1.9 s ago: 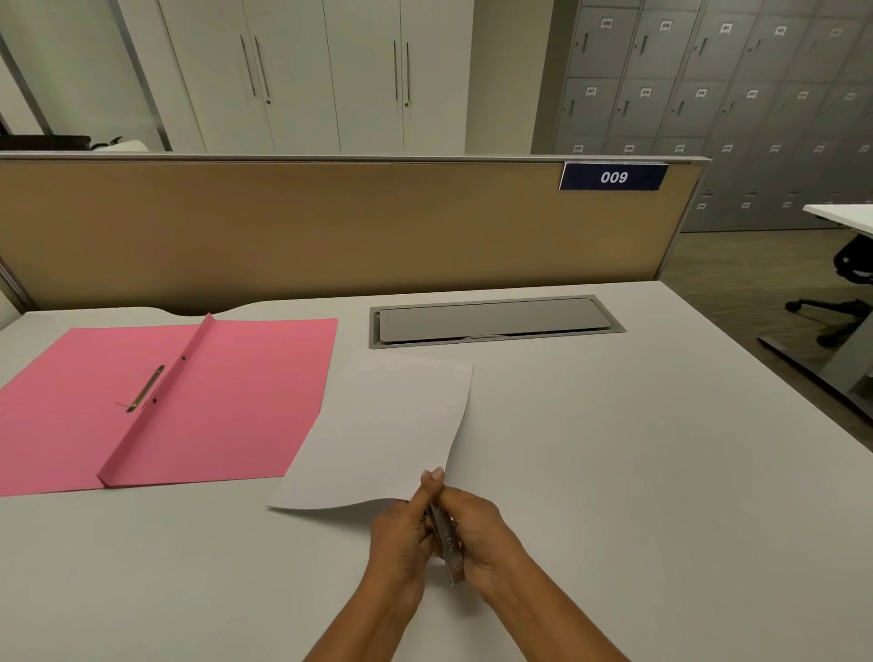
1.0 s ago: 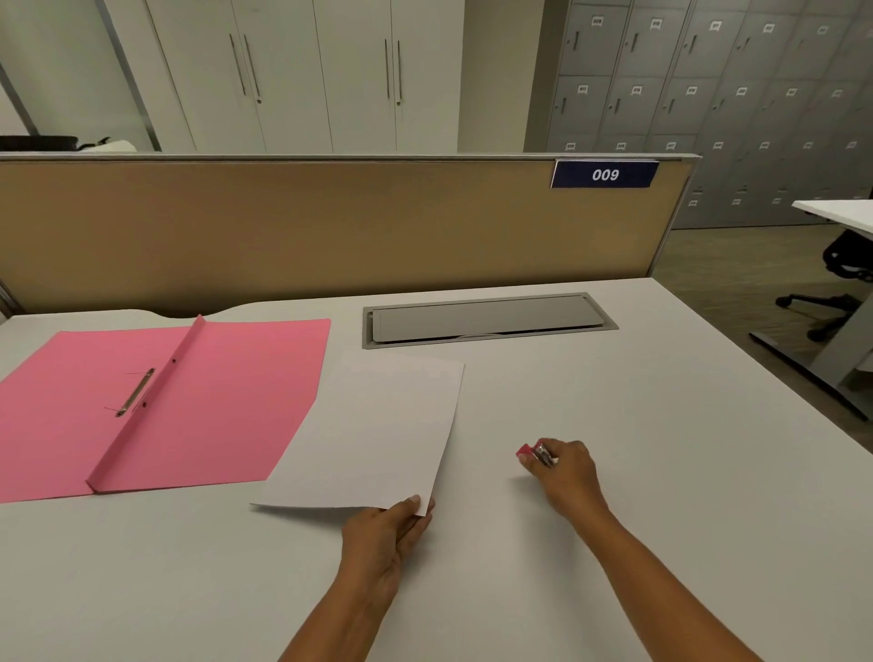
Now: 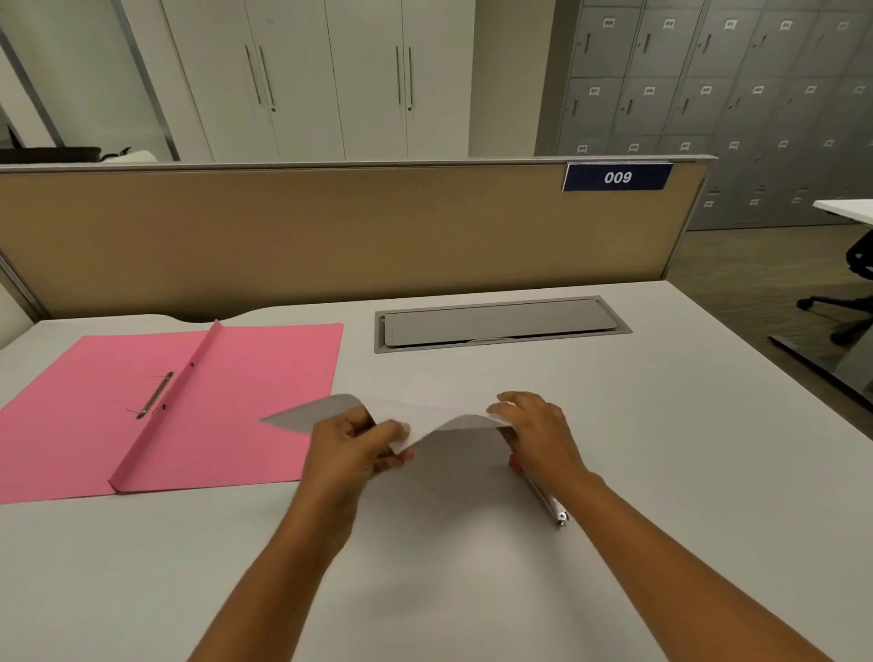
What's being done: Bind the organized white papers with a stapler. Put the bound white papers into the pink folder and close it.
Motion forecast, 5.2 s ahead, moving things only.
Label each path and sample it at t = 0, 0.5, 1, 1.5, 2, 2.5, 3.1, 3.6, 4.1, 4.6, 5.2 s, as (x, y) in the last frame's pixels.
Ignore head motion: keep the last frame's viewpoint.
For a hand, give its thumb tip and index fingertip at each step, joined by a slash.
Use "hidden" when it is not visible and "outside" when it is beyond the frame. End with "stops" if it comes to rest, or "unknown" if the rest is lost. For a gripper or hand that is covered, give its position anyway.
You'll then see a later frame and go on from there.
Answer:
white papers: (402, 416) (409, 430) (391, 475) (440, 483) (488, 473) (503, 454) stops
silver and pink stapler: (542, 491) (542, 491) (529, 476) (569, 456) (588, 443) (602, 458) stops
pink folder: (170, 408) (170, 408) (170, 408) (170, 408) (170, 408) (170, 408) (151, 407) (194, 410) (322, 458) (355, 474) (354, 474)
left hand: (403, 425)/(407, 425) (372, 446)/(350, 424) (326, 491)/(329, 449) (361, 485)/(363, 451) (402, 468)/(399, 444) (257, 447)/(262, 438) (110, 466)/(114, 453) (165, 473)/(175, 458) (321, 530)/(326, 496) (362, 504)/(341, 486) (348, 525)/(321, 469)
right hand: (497, 423)/(488, 403) (417, 518)/(411, 509) (528, 495)/(527, 450) (585, 465)/(574, 435) (602, 462)/(604, 427) (420, 447)/(419, 433) (289, 455)/(299, 463) (348, 433)/(357, 428) (520, 514)/(528, 509) (547, 505)/(570, 485) (530, 510)/(554, 502)

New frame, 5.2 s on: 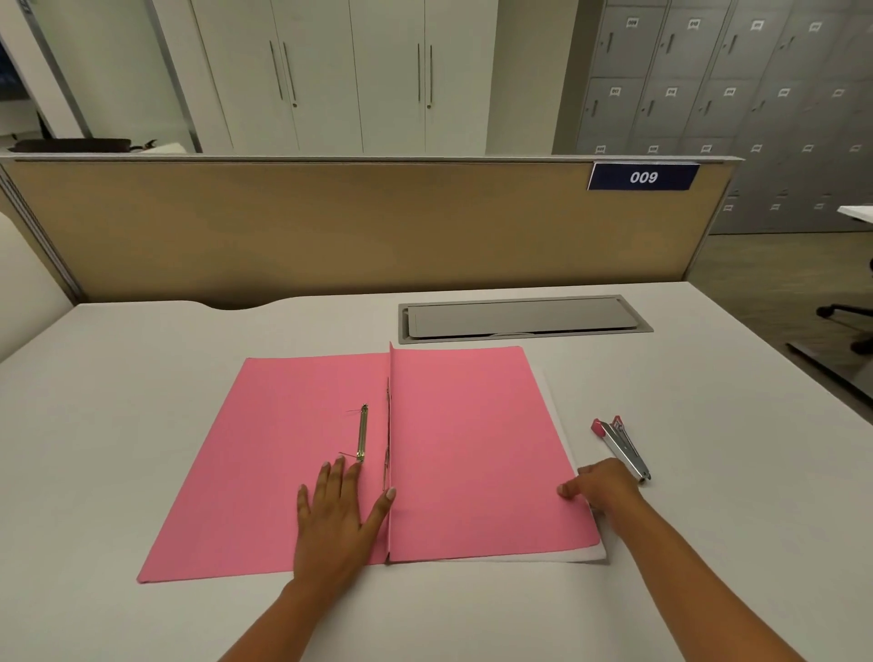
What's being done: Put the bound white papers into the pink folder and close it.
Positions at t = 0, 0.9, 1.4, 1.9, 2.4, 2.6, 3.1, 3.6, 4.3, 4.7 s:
white papers: (573, 553) (585, 382) (505, 345) (481, 443) (473, 444) stops
pink folder: (389, 457) (389, 457) (389, 457) (389, 457) (389, 457) (389, 457) (382, 453) (373, 436) (442, 402) (448, 396)
left hand: (384, 501)/(352, 451) (386, 501)/(352, 453) (387, 499)/(353, 455) (383, 503)/(352, 451) (277, 460)/(232, 456) (239, 470)/(193, 479) (211, 420)/(182, 447) (289, 286)/(318, 320) (476, 408)/(456, 374) (507, 454)/(469, 387)
right hand: (554, 498)/(577, 491) (613, 355)/(616, 345) (557, 287)/(559, 274) (550, 429)/(552, 424) (535, 450)/(560, 436) (530, 452)/(556, 436) (532, 449)/(559, 435) (508, 408)/(507, 408) (486, 334)/(455, 345) (499, 344)/(467, 354)

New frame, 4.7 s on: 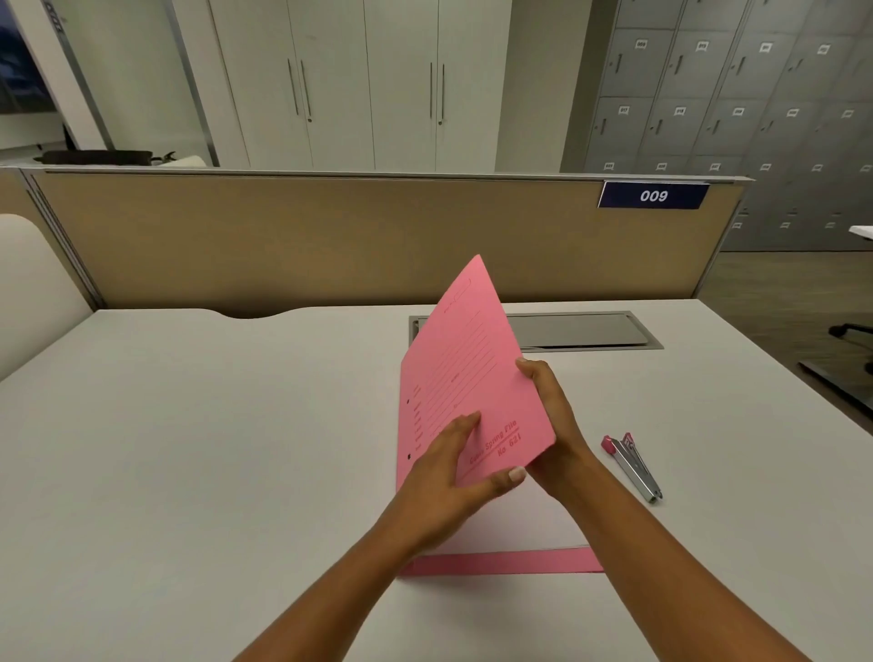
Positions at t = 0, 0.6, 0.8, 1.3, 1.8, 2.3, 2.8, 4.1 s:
silver and pink stapler: (634, 468) (634, 468) (634, 468) (634, 468) (633, 464) (511, 459) (388, 464) (372, 463)
pink folder: (464, 410) (499, 440) (497, 453) (495, 458) (495, 458) (495, 458) (495, 458) (531, 453)
left hand: (521, 469)/(482, 401) (515, 541)/(508, 478) (549, 563)/(516, 494) (510, 546)/(494, 546) (545, 560)/(503, 498) (496, 472)/(510, 474) (382, 466)/(389, 470) (473, 480)/(463, 459)
right hand: (513, 359)/(481, 368) (576, 442)/(570, 423) (576, 472)/(581, 450) (542, 488)/(557, 461) (629, 479)/(633, 463) (494, 473)/(506, 434) (494, 523)/(517, 460) (542, 477)/(593, 450)

